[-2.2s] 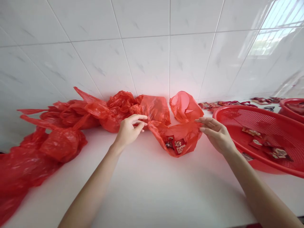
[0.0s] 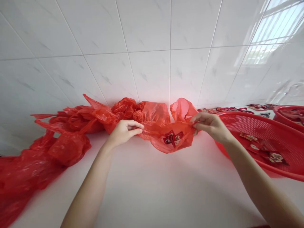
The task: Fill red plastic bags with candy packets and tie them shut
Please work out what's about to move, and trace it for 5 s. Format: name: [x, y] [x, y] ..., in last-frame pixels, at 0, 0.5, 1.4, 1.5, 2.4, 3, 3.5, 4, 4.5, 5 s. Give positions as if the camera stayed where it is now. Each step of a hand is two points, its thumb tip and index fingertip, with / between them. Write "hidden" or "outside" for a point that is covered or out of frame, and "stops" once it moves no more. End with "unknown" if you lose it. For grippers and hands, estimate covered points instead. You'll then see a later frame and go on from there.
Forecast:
red plastic bag with candy: [169, 136] [166, 131] [168, 139] [169, 138] [170, 156] [167, 157] [162, 151] [164, 155] [165, 161] [165, 152]
left hand: [142, 130]/[144, 129] [139, 124]/[140, 124] [145, 128]/[142, 132] [144, 126]/[141, 131] [165, 137]/[166, 136] [167, 141]/[167, 135] [163, 132]/[160, 132] [161, 138]/[166, 135] [163, 135]/[165, 131] [160, 137]/[160, 133]
right hand: [192, 126]/[191, 126] [195, 120]/[194, 120] [189, 122]/[189, 120] [190, 118]/[192, 121] [162, 129]/[170, 137] [162, 124]/[159, 132] [164, 142]/[160, 137] [162, 140]/[161, 143] [158, 148]/[163, 150] [159, 133]/[166, 145]

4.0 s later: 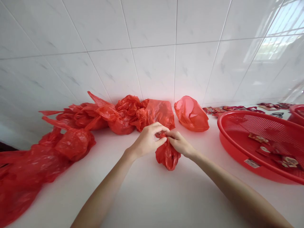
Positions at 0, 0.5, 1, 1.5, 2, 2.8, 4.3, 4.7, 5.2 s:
red plastic bag with candy: [168, 154] [169, 161] [169, 152] [171, 148] [170, 146] [168, 148] [160, 144] [156, 141] [156, 142]
left hand: [165, 137]/[169, 134] [167, 134]/[169, 130] [163, 135]/[164, 132] [166, 141]/[173, 136] [166, 139]/[168, 125] [168, 139]/[171, 133] [160, 131]/[157, 132] [154, 128]/[152, 131] [154, 129]/[151, 131]
right hand: [165, 139]/[164, 142] [162, 147]/[167, 149] [162, 132]/[169, 144] [166, 132]/[169, 137] [165, 132]/[165, 137] [166, 132]/[166, 137] [168, 149]/[169, 153] [167, 147]/[168, 144] [169, 148]/[176, 149]

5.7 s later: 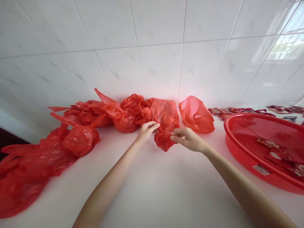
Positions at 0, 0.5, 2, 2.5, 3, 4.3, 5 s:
red plastic bag with candy: [164, 139] [172, 146] [61, 125] hidden hidden [64, 139] [64, 139]
translucent red plastic bag: [196, 115] [196, 115] [196, 115] [196, 115] [196, 115] [188, 137] [186, 142]
left hand: [162, 124]/[160, 127] [175, 132]/[175, 134] [53, 93]/[51, 102] unknown
right hand: [171, 137]/[180, 141] [171, 127]/[175, 136] [183, 146]/[180, 141] [188, 161]/[185, 161] [188, 161]/[185, 161] [187, 157]/[186, 158] [194, 149]/[192, 153]

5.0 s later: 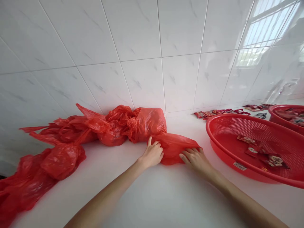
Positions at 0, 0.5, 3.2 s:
translucent red plastic bag: [175, 148] [172, 157] [177, 154]
bunch of red candy packets: [261, 151] [261, 151] [226, 145]
left hand: [162, 152]/[161, 156] [156, 163]/[154, 168] [166, 167]/[170, 165]
right hand: [182, 155]/[182, 159] [190, 156]/[185, 147] [225, 158]/[209, 140]

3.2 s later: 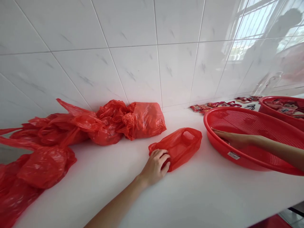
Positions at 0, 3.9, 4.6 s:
bunch of red candy packets: [223, 136] [239, 128] [219, 162]
right hand: [223, 148]/[206, 132] [225, 130]/[224, 127] [209, 156]/[205, 148]

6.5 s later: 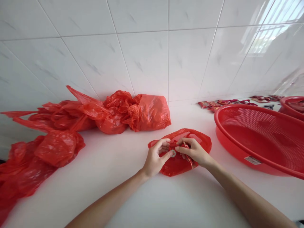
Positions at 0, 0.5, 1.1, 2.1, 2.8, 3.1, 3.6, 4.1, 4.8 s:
bunch of red candy packets: [181, 152] [181, 150] [182, 150] [175, 146] [176, 149] [175, 149] stops
left hand: [174, 151]/[171, 141] [177, 152]/[175, 157] [178, 155]/[167, 165] [170, 142]/[170, 150] [170, 143]/[171, 156] [169, 142]/[168, 156] [168, 141]/[166, 155] [170, 142]/[174, 155] [168, 141]/[171, 158]
right hand: [174, 146]/[178, 149] [177, 142]/[182, 146] [184, 132]/[180, 139] [174, 149]/[174, 153] [176, 155]/[176, 161] [178, 155]/[178, 160] [180, 148]/[179, 159] [182, 144]/[184, 158] [182, 142]/[183, 157]

